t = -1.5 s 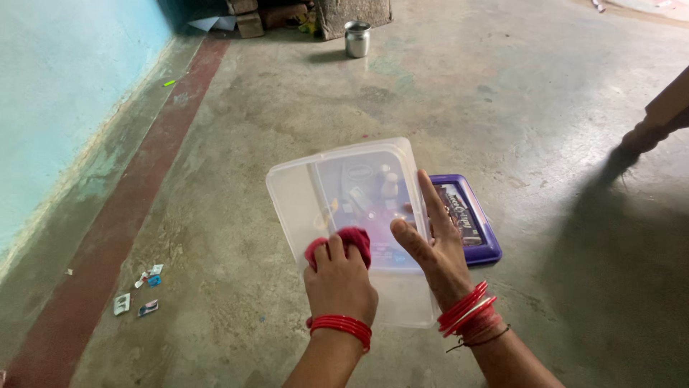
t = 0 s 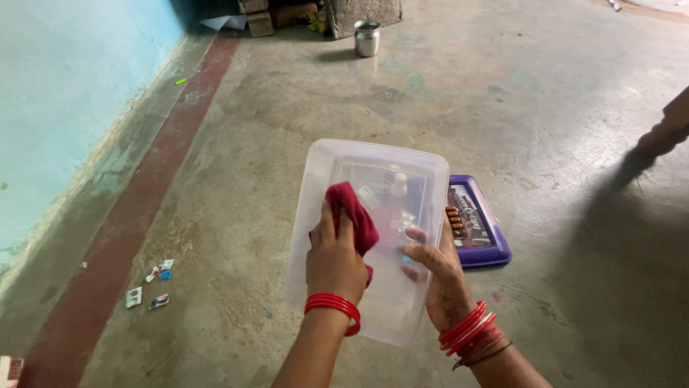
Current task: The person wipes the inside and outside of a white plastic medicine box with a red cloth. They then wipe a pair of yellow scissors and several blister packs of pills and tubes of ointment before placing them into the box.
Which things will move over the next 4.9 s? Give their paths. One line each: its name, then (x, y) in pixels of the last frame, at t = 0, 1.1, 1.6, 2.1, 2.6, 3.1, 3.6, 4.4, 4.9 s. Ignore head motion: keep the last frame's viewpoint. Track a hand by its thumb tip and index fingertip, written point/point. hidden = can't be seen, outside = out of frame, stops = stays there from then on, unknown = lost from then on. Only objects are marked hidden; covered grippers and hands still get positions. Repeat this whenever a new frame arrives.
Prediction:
translucent white plastic box: (368, 237) (384, 235) (396, 235) (391, 231) (345, 268) (395, 241) (347, 266) (349, 275) (375, 257)
red cloth: (351, 219) (386, 222) (404, 253) (361, 234) (361, 224) (402, 258) (338, 229) (352, 234) (403, 270)
left hand: (359, 257)/(351, 206) (385, 254)/(393, 203) (409, 285)/(423, 244) (373, 272)/(360, 231) (367, 251)/(363, 207) (416, 301)/(401, 245) (343, 261)/(332, 213) (365, 277)/(350, 222) (408, 314)/(409, 258)
right hand: (410, 252)/(427, 212) (434, 245)/(436, 215) (439, 242)/(423, 226) (436, 241)/(435, 219) (397, 256)/(405, 225) (440, 239)/(445, 216) (395, 261)/(406, 228) (396, 256)/(402, 237) (427, 249)/(409, 244)

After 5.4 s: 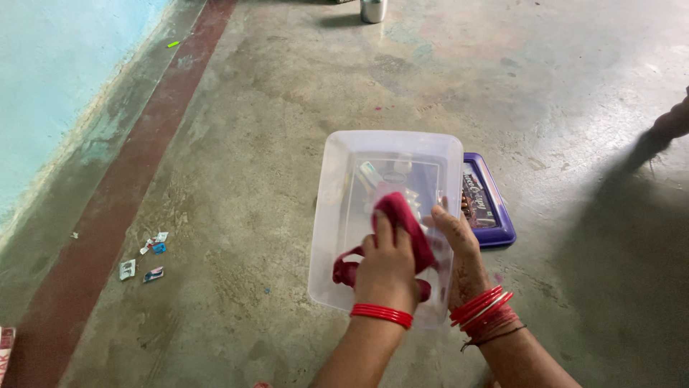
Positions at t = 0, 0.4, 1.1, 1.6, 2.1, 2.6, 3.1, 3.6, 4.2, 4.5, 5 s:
translucent white plastic box: (385, 224) (336, 263) (457, 166) (437, 171) (309, 192) (256, 220) stops
red cloth: (398, 235) (363, 211) (371, 233) (344, 258) (344, 258) (344, 258) (344, 258) (344, 258) (344, 258) (344, 258) (372, 250)
left hand: (412, 281)/(394, 220) (377, 243)/(374, 196) (361, 245)/(358, 216) (333, 209)/(347, 210) (248, 212)/(259, 211) (206, 240)/(211, 249) (208, 237)/(181, 226) (298, 263)/(290, 271) (298, 267)/(289, 280) (295, 263)/(291, 275) (361, 244)/(357, 218)
right hand: (438, 212)/(431, 202) (387, 239)/(387, 213) (443, 197)/(538, 136) (482, 183)/(477, 178) (343, 208)/(374, 193) (292, 260)/(304, 234) (304, 237)/(310, 241) (306, 245)/(310, 260) (310, 257)/(314, 264) (341, 249)/(338, 251) (376, 256)/(374, 238)

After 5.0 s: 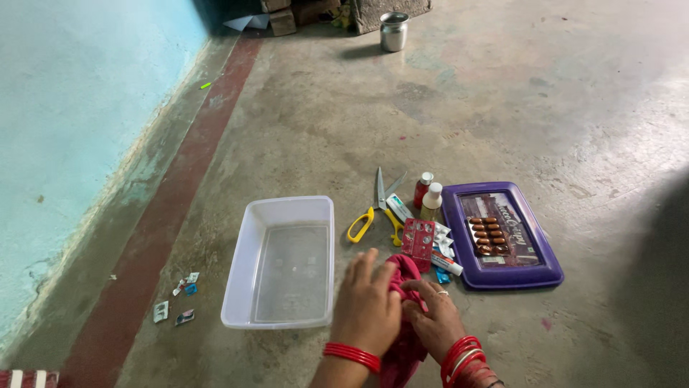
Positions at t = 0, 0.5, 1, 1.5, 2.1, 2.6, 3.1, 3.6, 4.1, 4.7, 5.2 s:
red cloth: (405, 302) (402, 285) (376, 265) (368, 266) (447, 267) (456, 273) (458, 280) (489, 289) (513, 291) (518, 302) (441, 262)
red and silver blister pack: (418, 241) (418, 241) (418, 241) (412, 242) (469, 292) (461, 301) (465, 304) (460, 276) (477, 265) (490, 263) (452, 295)
left hand: (393, 294)/(388, 266) (412, 311)/(412, 291) (394, 301)/(380, 258) (393, 306)/(378, 265) (432, 287)/(443, 257) (439, 287)/(453, 262) (466, 286)/(465, 269) (468, 304)/(488, 285) (483, 313)/(507, 292) (483, 329)/(514, 310) (437, 291)/(444, 252)
right hand: (409, 303)/(406, 283) (451, 305)/(449, 295) (424, 276)/(441, 246) (403, 260)/(417, 227) (486, 259)/(452, 256) (473, 261)/(441, 256) (472, 254)/(440, 251) (484, 258)/(443, 258) (508, 254)/(471, 247) (520, 249)/(472, 243) (471, 257)/(438, 252)

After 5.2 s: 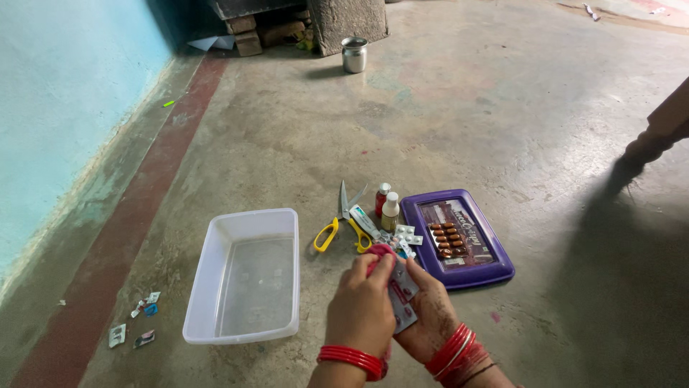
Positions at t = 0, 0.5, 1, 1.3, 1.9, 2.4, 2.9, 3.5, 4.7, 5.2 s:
red cloth: (379, 261) (414, 273) (439, 287) (375, 266) (414, 276) (438, 290) (394, 294) (392, 267) (431, 293) (415, 284)
red and silver blister pack: (402, 295) (419, 303) (434, 267) (398, 294) (421, 306) (437, 271) (409, 294) (412, 282) (430, 262) (403, 270)
left hand: (384, 291)/(390, 254) (405, 306)/(427, 278) (424, 321)/(446, 293) (378, 297)/(386, 254) (407, 305)/(424, 270) (421, 325)/(444, 295) (392, 290)/(395, 258) (399, 298)/(405, 264) (421, 327)/(437, 290) (410, 315)/(426, 281)
right hand: (414, 258)/(385, 256) (428, 253)/(392, 250) (453, 246)/(425, 235) (413, 256)/(387, 253) (433, 253)/(391, 254) (451, 251)/(431, 253) (420, 255)/(384, 262) (426, 246)/(399, 241) (449, 243)/(419, 235) (420, 257)/(391, 253)

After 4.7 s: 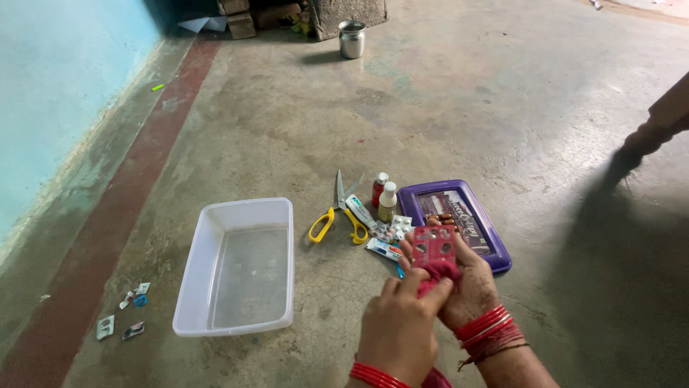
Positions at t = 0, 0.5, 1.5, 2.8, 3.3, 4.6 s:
red cloth: (436, 282) (420, 273) (376, 322) (337, 303) stops
yellow-handled scissors: (338, 210) (338, 210) (338, 210) (338, 210) (338, 210) (395, 256)
red and silver blister pack: (435, 251) (407, 258) (396, 269) (260, 308) (262, 302) (262, 302)
left hand: (424, 316)/(442, 280) (414, 304)/(430, 270) (369, 280)/(374, 272) (242, 300)/(246, 293) (306, 237)/(301, 227) (398, 292)/(399, 279)
right hand: (455, 232)/(424, 223) (425, 245)/(395, 241) (410, 268)/(417, 248) (287, 307)/(295, 270) (350, 288)/(360, 270) (386, 260)/(382, 258)

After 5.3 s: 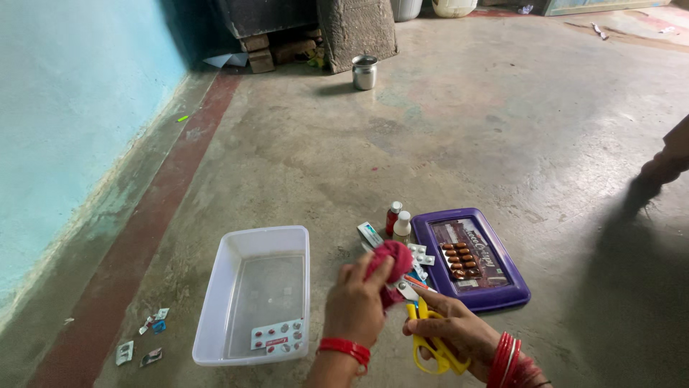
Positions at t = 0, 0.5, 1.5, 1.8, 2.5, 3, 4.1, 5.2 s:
red cloth: (389, 269) (368, 260) (383, 276) (392, 275) (418, 312) (405, 313) (372, 254) (376, 264)
yellow-handled scissors: (419, 310) (407, 305) (408, 343) (410, 337) (454, 288) (453, 289) (428, 317) (423, 324)
left hand: (375, 290)/(384, 257) (365, 287)/(369, 254) (380, 304)/(391, 271) (386, 317)/(404, 282) (404, 344)/(423, 319) (390, 346)/(405, 323) (365, 282)/(379, 252) (368, 302)/(386, 264)
right hand: (407, 321)/(406, 288) (399, 321)/(394, 302) (408, 336)/(392, 307) (402, 326)/(388, 294) (461, 280)/(462, 271) (459, 281)/(452, 269) (416, 289)/(402, 292) (416, 305)/(407, 304)

